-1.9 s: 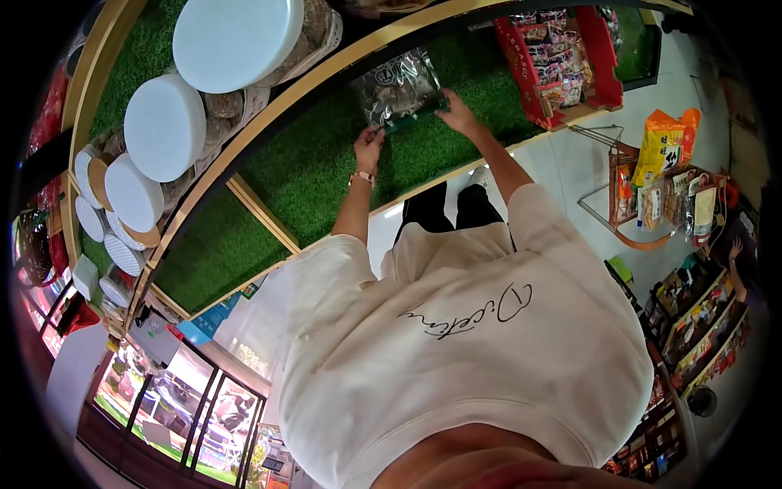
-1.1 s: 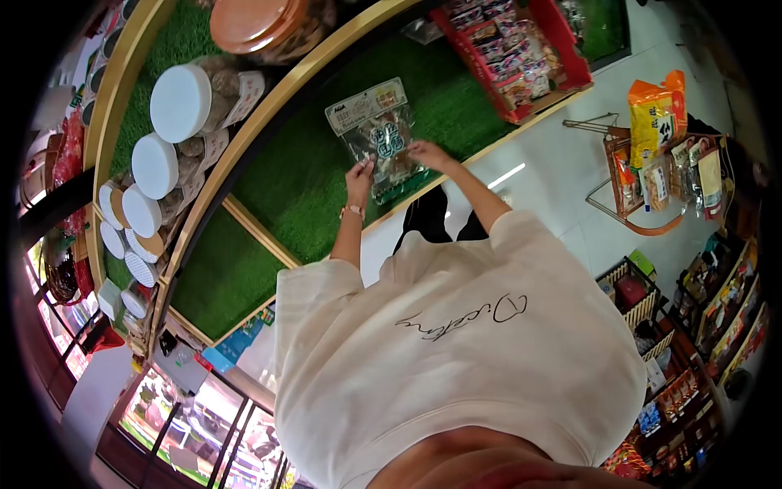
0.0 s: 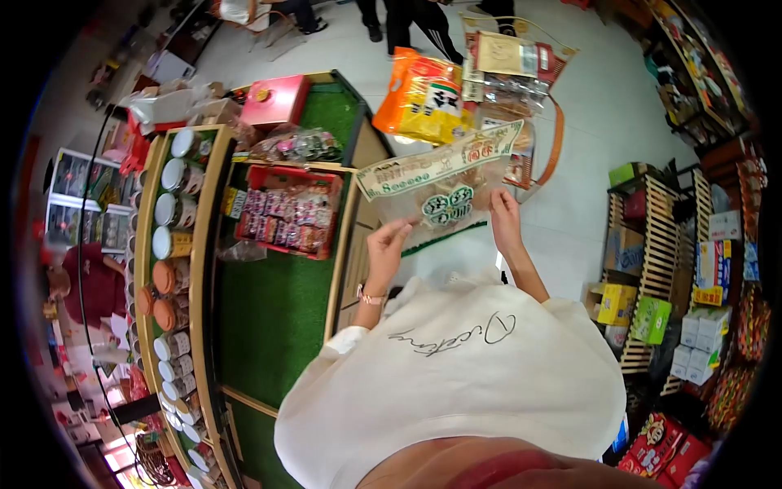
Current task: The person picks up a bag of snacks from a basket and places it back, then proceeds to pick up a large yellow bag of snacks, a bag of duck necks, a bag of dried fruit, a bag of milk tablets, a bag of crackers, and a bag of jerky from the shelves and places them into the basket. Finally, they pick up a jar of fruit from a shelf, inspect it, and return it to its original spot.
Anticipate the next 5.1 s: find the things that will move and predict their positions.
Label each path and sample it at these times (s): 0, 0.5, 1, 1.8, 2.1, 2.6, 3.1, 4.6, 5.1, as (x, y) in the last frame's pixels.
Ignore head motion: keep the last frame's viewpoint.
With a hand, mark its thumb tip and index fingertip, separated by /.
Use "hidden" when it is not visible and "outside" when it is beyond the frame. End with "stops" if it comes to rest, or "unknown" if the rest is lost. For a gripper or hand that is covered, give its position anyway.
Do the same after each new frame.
clear snack bag with green label: (445, 189) (500, 168) (490, 81) (515, 47) (506, 55) (473, 89) (492, 132) stops
left hand: (409, 228)/(414, 220) (471, 179)/(474, 172) (470, 72)/(474, 79) (507, 49)/(509, 52) (499, 58)/(501, 64) (469, 95)/(461, 94) (489, 135)/(485, 133) (459, 267)/(451, 272) (458, 329)/(453, 330)
right hand: (494, 191)/(488, 195) (539, 179)/(533, 183) (536, 81)/(529, 82) (543, 44)/(544, 47) (536, 52)/(537, 52) (507, 84)/(506, 80) (526, 136)/(522, 130) (508, 155)/(508, 149) (454, 210)/(452, 209)

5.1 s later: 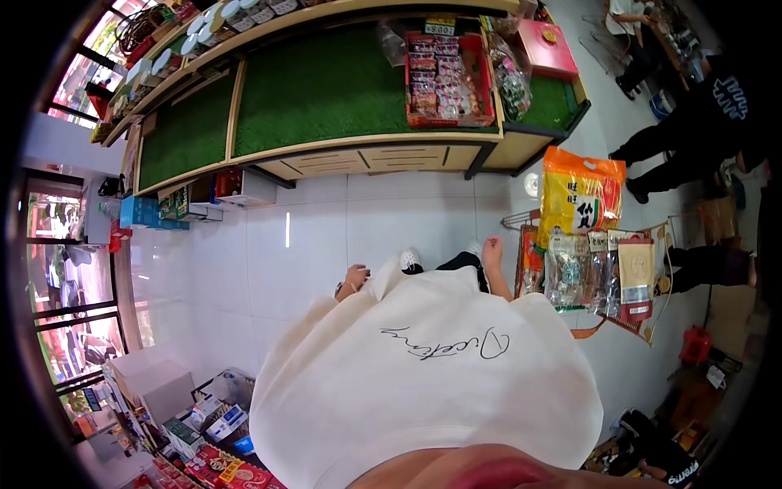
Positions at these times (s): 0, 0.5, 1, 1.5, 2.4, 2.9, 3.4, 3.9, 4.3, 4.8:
yellow-lidded jar of preserved fruit: hidden hidden hidden hidden (103, 128) (103, 128) (103, 128) (103, 128) (102, 127) (92, 156)
left hand: (369, 270)/(367, 265) (364, 245)/(362, 239) (325, 193)/(323, 192) (295, 268)/(298, 268) (213, 275)/(218, 277) (164, 265)/(168, 265) (125, 232)/(127, 230) (102, 154)/(102, 150) (100, 143)/(98, 136) (94, 166)/(95, 152)
right hand: (488, 239)/(488, 238) (501, 261)/(502, 260) (381, 122)/(378, 120) (310, 161)/(316, 159) (223, 192)/(228, 192) (169, 203)/(170, 207) (149, 195)/(150, 194) (99, 139)/(99, 128) (96, 138)/(95, 125) (82, 170)/(78, 154)

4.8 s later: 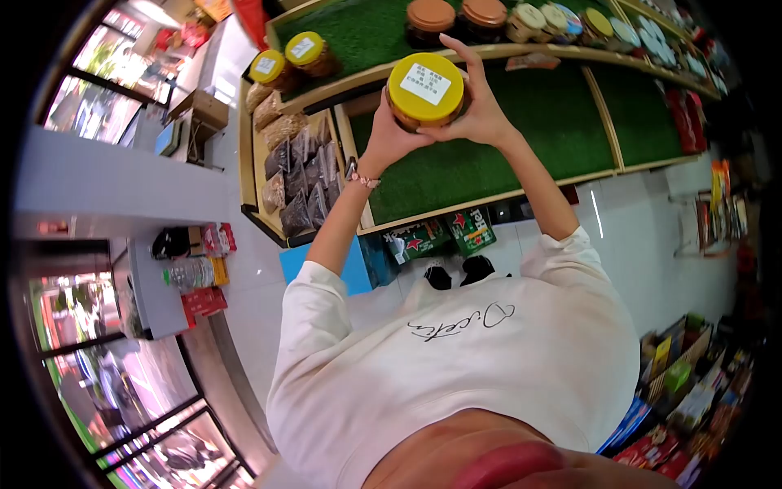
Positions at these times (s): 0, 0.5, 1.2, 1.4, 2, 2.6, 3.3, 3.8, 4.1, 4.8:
yellow-lidded jar of preserved fruit: (426, 94) (560, 172) (637, 310) (644, 325) (679, 343) (710, 297) (742, 269) (753, 269) (759, 259) (761, 243)
left hand: (434, 136)/(409, 86) (555, 224)/(547, 164) (638, 335)/(641, 305) (645, 346)/(646, 324) (677, 360)/(680, 339) (709, 307)/(708, 295) (733, 276)/(737, 259) (748, 271)/(754, 260) (755, 232)/(751, 242) (762, 224)/(759, 231)
right hand: (426, 131)/(443, 40) (547, 207)/(599, 146) (684, 319)/(680, 273) (683, 333)/(683, 287) (704, 348)/(704, 326) (725, 299)/(723, 292) (747, 262)/(756, 275) (757, 264)/(761, 276) (762, 267)/(762, 275) (764, 257)/(762, 256)

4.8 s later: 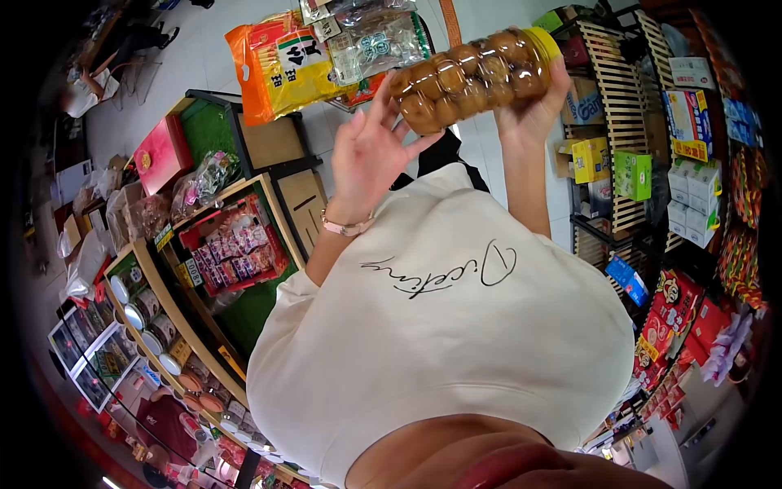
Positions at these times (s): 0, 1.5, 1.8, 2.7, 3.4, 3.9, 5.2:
clear snack bag with green label: (379, 49) (379, 49) (379, 49) (379, 49) (382, 46) (384, 50) outside
yellow-lidded jar of preserved fruit: (474, 81) (330, 5) (332, 6) (340, 23) (343, 44) (342, 41) (428, 6)
left hand: (357, 108)/(399, 77) (324, 11)/(342, 1) (328, 15)/(347, 7) (328, 25)/(343, 20) (328, 35)/(342, 31) (343, 32)/(361, 31) (419, 5)/(436, 8)
right hand: (560, 62)/(537, 37) outside outside (330, 16)/outside (389, 30)/(407, 15) (392, 38)/(406, 24) outside

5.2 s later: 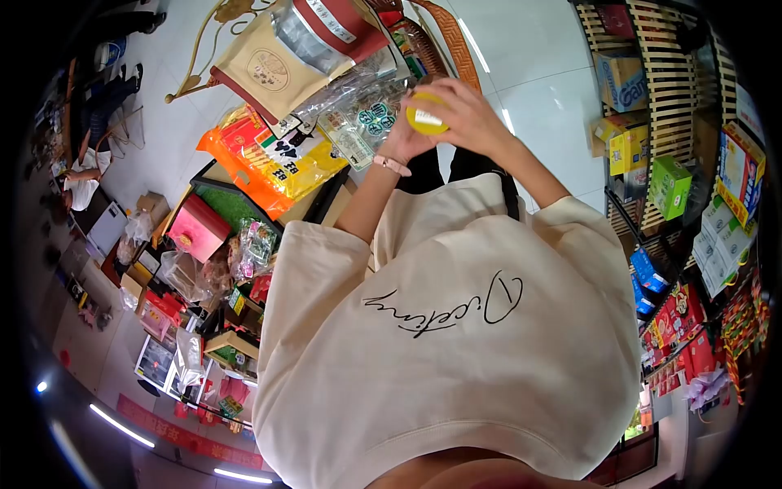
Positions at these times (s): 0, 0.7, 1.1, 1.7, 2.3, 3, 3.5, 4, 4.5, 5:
clear snack bag with green label: (373, 125) (371, 116) (375, 110) (384, 110) (378, 116) (376, 118) (358, 141) stops
yellow-lidded jar of preserved fruit: (426, 112) (422, 57) (423, 56) (421, 54) (428, 54) (428, 54) (430, 55) (432, 57) (422, 91) (394, 269)
left hand: (412, 92)/(438, 92) (396, 110)/(408, 106) (387, 107)/(399, 107) (387, 109)/(399, 109) (417, 131)/(426, 135) (391, 130)/(406, 136) (391, 180)/(398, 178) (387, 209)/(393, 201) (375, 196)/(379, 188) (409, 282)/(356, 275)
right hand: (434, 125)/(413, 99) (429, 57)/(406, 41) (424, 52)/(411, 44) (421, 58)/(409, 47) (436, 88)/(428, 71) (453, 103)/(447, 89) (425, 63)/(416, 43) (422, 81)/(422, 53) (418, 125)/(406, 88) (390, 333)/(350, 333)

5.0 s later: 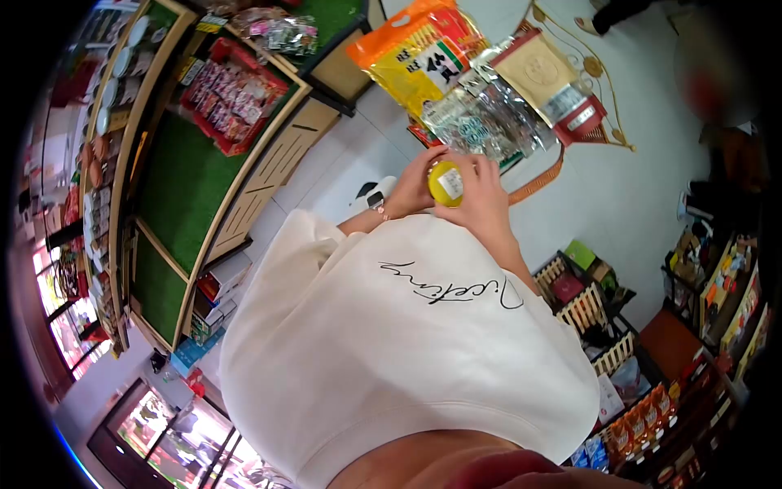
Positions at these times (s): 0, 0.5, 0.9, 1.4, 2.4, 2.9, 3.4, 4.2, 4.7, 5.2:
yellow-lidded jar of preserved fruit: (447, 182) (249, 248) (195, 310) (168, 328) (188, 401) (179, 396) (157, 393) (110, 352) (112, 344) (114, 344)
left hand: (454, 199)/(447, 148) (253, 290)/(227, 242) (193, 335)/(183, 316) (162, 335)/(163, 335) (182, 400)/(187, 403) (175, 397)/(178, 398) (155, 392)/(154, 395) (117, 358)/(115, 354) (120, 351)/(118, 346) (125, 350)/(123, 347)
right hand: (445, 198)/(451, 155) (264, 299)/(235, 240) (211, 339)/(194, 318) (170, 335)/(155, 325) (186, 402)/(185, 401) (181, 399)/(180, 395) (160, 395)/(156, 390) (115, 356)/(108, 350) (118, 347)/(111, 339) (127, 359)/(120, 354)

